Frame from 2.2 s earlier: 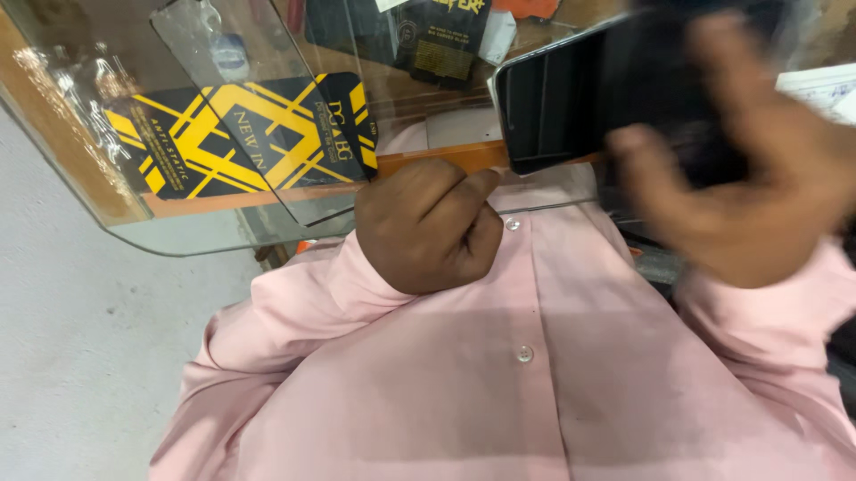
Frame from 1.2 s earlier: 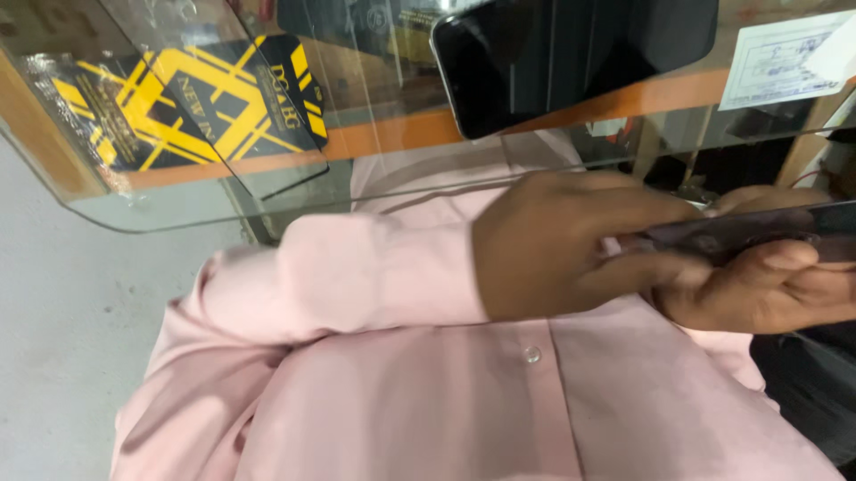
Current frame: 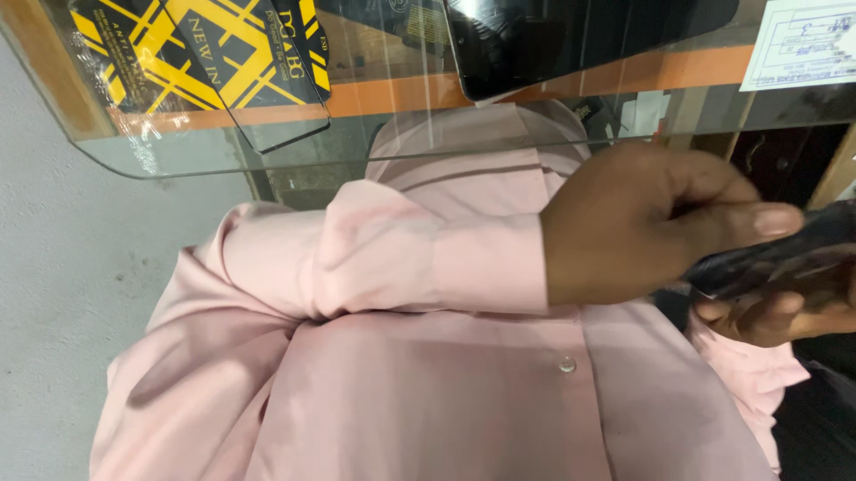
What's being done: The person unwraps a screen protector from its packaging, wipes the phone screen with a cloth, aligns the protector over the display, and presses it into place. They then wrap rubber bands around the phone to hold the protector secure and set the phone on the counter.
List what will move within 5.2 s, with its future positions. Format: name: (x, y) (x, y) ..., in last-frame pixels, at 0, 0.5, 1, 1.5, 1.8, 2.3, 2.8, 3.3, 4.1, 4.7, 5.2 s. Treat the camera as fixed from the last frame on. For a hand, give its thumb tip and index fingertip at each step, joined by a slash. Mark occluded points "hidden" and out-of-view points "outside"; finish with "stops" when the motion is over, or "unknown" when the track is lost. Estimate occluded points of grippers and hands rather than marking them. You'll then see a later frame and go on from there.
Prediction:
glass screen protector: (782, 265) (802, 261) hidden hidden hidden hidden (634, 34) (603, 15) (601, 13) (598, 12) (592, 8)
dark protector backing film: (778, 254) (799, 243) (787, 262) hidden hidden hidden hidden hidden hidden hidden hidden
left hand: (803, 223)/(754, 246) (764, 214)/(713, 252) (712, 212)/(664, 244) (524, 180)/(527, 174) (467, 105)/(485, 94) (486, 141)/(451, 144) (517, 127)/outside (510, 129)/outside (508, 126)/outside (506, 123)/outside (501, 121)/outside
right hand: (743, 247)/(746, 232) (742, 245)/(758, 225) (771, 270)/(799, 245) (803, 283)/(847, 247) (852, 193)/outside (790, 187)/outside (703, 108)/(681, 43) (697, 107)/(667, 47) (693, 112)/(658, 50) (678, 106)/(650, 46) (661, 96)/(633, 39)

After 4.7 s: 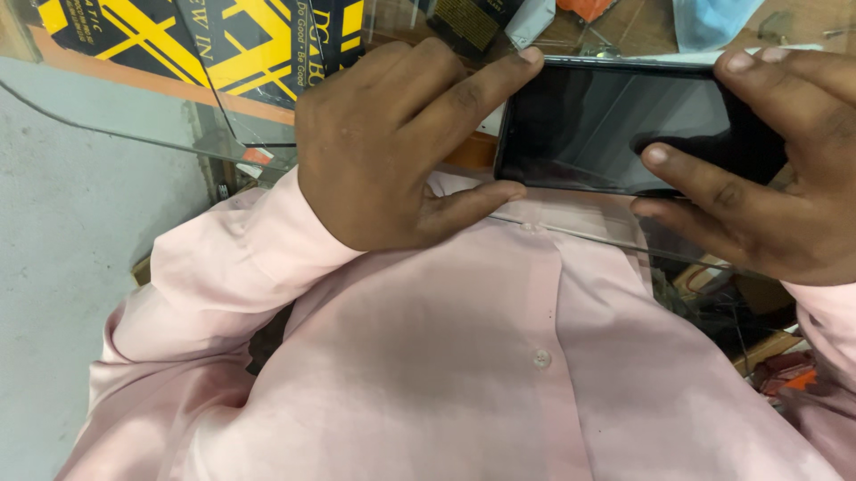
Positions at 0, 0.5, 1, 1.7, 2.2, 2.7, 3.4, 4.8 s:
left hand: (516, 193)/(529, 59) (512, 189)/(528, 60) (511, 187)/(522, 60) (500, 187)/(515, 64) (499, 188)/(522, 58) (491, 173)/(495, 53) (487, 175)/(485, 53) (512, 189)/(516, 41)
right hand: (658, 205)/(662, 154) (650, 197)/(653, 149) (649, 203)/(656, 145) (641, 210)/(655, 142) (645, 209)/(653, 144) (798, 233)/outside (713, 170)/(750, 120) unknown

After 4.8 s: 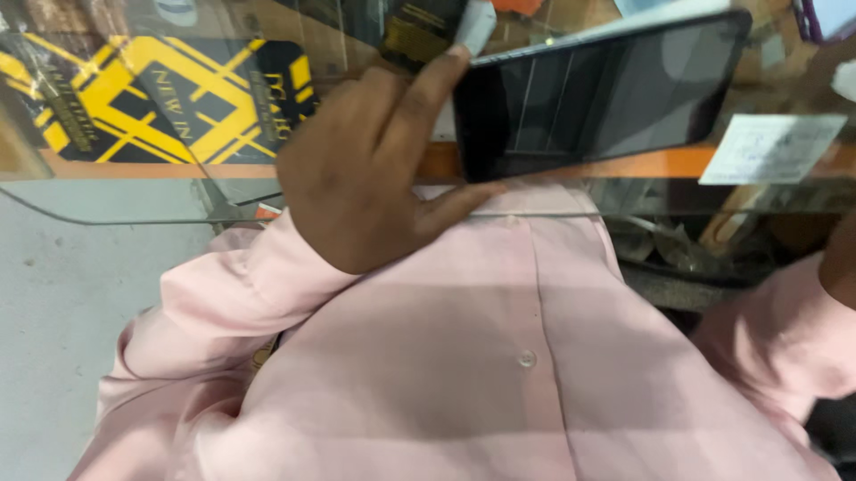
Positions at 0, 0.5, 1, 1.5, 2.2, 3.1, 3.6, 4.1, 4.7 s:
left hand: (491, 186)/(452, 53) (481, 183)/(435, 55) (479, 183)/(438, 56) (502, 183)/(458, 43) (510, 186)/(476, 43) (511, 184)/(473, 45) (515, 180)/(476, 41) (502, 173)/(469, 44) (500, 176)/(465, 45)

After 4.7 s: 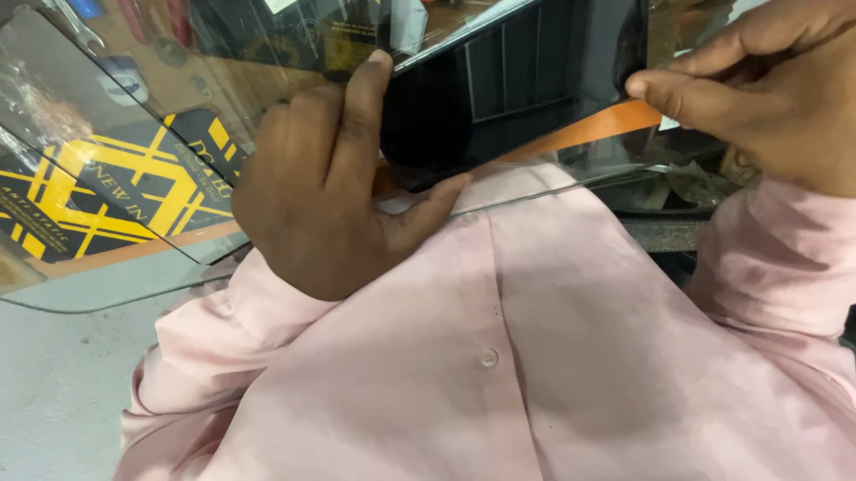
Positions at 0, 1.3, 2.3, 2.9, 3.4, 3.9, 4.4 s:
white cleaning cloth: outside outside (674, 44) (555, 11) (416, 145) (557, 91) (434, 81)
left hand: (456, 174)/(372, 60) (448, 189)/(358, 68) (454, 202)/(373, 61) (445, 199)/(371, 81) (432, 189)/(372, 69) (440, 191)/(365, 76) (441, 195)/(362, 73)
right hand: (656, 76)/(675, 79) (605, 141)/(653, 70) (531, 176)/(625, 0) (462, 214)/(505, 46) (497, 243)/(475, 150) (484, 217)/(512, 103) (460, 227)/(489, 102)

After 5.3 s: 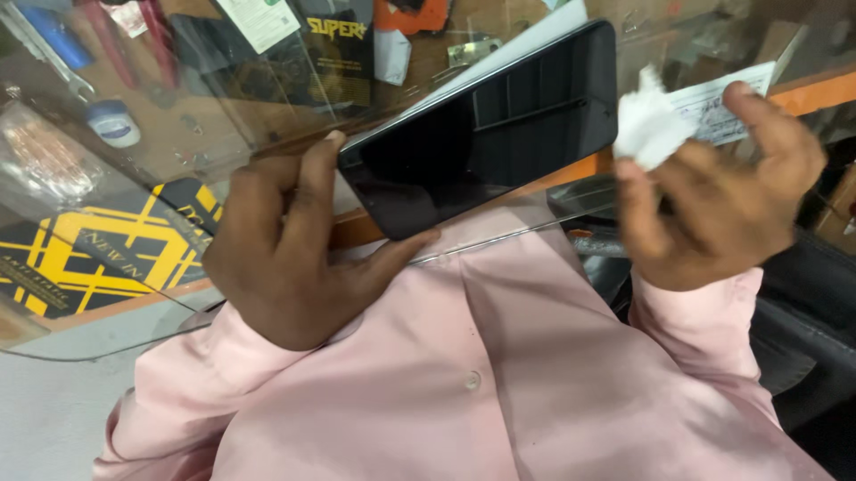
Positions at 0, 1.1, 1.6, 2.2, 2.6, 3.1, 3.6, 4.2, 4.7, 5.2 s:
smartphone with black screen: (481, 131) (494, 132) (482, 139) (460, 154) (468, 160) (474, 148) (474, 148) (474, 148) (474, 148) (501, 133)
white cleaning cloth: (653, 123) (580, 225) (621, 105) (486, 146) (422, 177) (637, 112) (497, 142) (563, 44) (452, 154) (562, 117)
left hand: (418, 230)/(328, 136) (413, 239)/(326, 144) (439, 227)/(347, 135) (436, 238)/(362, 129) (435, 228)/(358, 120) (440, 228)/(346, 116) (39, 324)/outside (172, 276)/(131, 275) (347, 243)/(330, 220) (483, 188)/(423, 87)
right hand: (640, 169)/(664, 172) (603, 201)/(615, 194) (580, 126)/(598, 118) (468, 115)/(480, 103) (418, 126)/(422, 97) (683, 110)/(712, 78) (467, 205)/(512, 36) (518, 109)/outside (461, 185)/(468, 53) (604, 120)/(644, 46)

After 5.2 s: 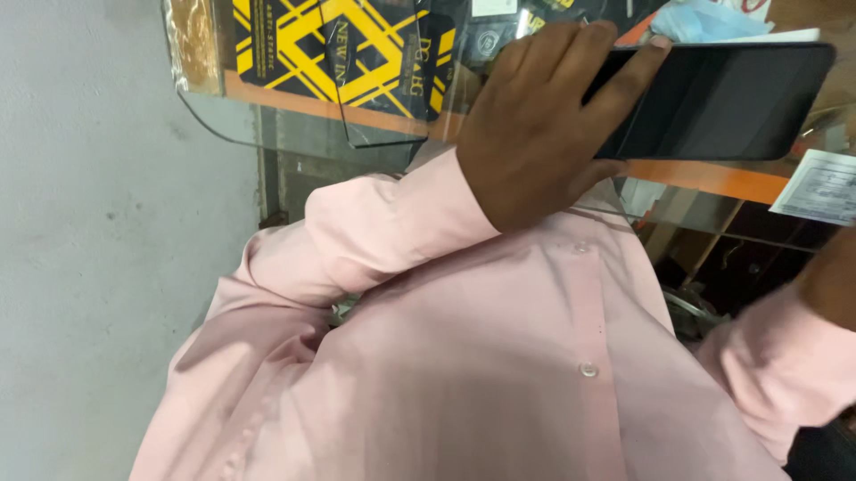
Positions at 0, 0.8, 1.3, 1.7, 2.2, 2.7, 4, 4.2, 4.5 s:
smartphone with black screen: (702, 102) (655, 67) (689, 98) (713, 88) (713, 88) (713, 88) (595, 162) (573, 188) (530, 210)
white cleaning cloth: (756, 116) outside stops
yellow rubber band: hidden hidden hidden hidden (613, 195) (678, 271) (791, 166) (611, 185) (521, 188)
left hand: (620, 176)/(668, 35) (533, 124)/(593, 70) (585, 182)/(610, 76) (669, 219)/(724, 184) (595, 182)/(612, 189) (635, 231)/(638, 213) (646, 101)/(647, 58) (614, 148)/(623, 89) (558, 209)/(587, 131)
right hand: (727, 186)/(789, 137) outside unknown

